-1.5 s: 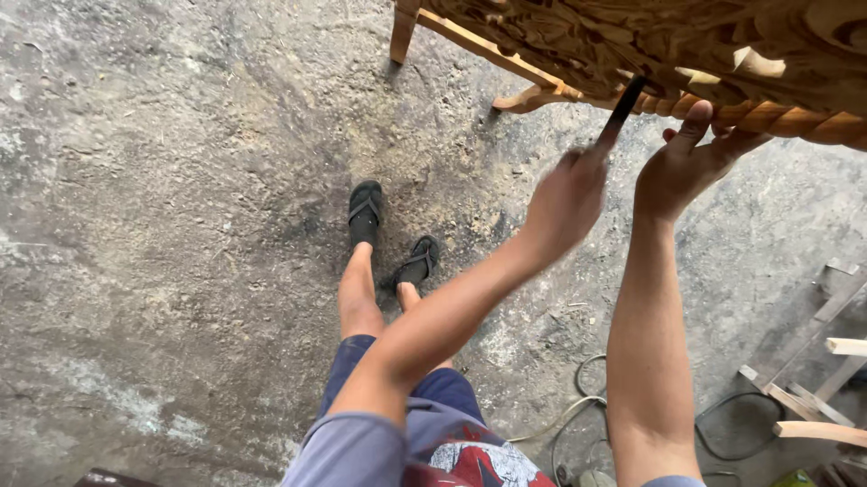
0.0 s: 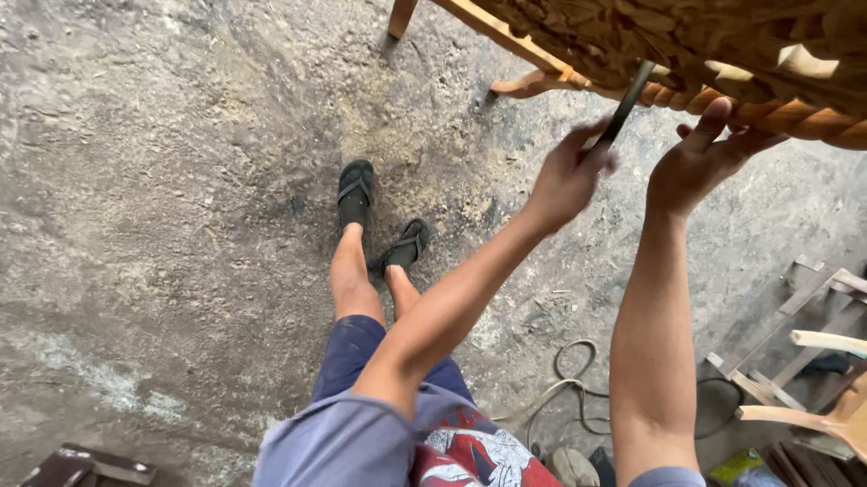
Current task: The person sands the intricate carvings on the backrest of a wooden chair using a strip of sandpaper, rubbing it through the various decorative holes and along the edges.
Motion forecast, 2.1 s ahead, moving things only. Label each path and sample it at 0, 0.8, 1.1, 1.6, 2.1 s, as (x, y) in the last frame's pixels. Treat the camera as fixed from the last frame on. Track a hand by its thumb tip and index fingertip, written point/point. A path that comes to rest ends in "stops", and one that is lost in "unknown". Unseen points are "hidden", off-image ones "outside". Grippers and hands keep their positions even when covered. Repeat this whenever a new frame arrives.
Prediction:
dark narrow sanding strip: (623, 110) (632, 117) (638, 110) (615, 104) (604, 130)
left hand: (588, 164)/(589, 147) (594, 192)/(601, 159) (619, 169)/(625, 144) (593, 146)/(600, 112) (561, 199)/(576, 168)
right hand: (723, 113)/(796, 124) (724, 119)/(798, 127) (726, 125)/(802, 133) (741, 134)/(817, 136) (748, 143)/(819, 144)

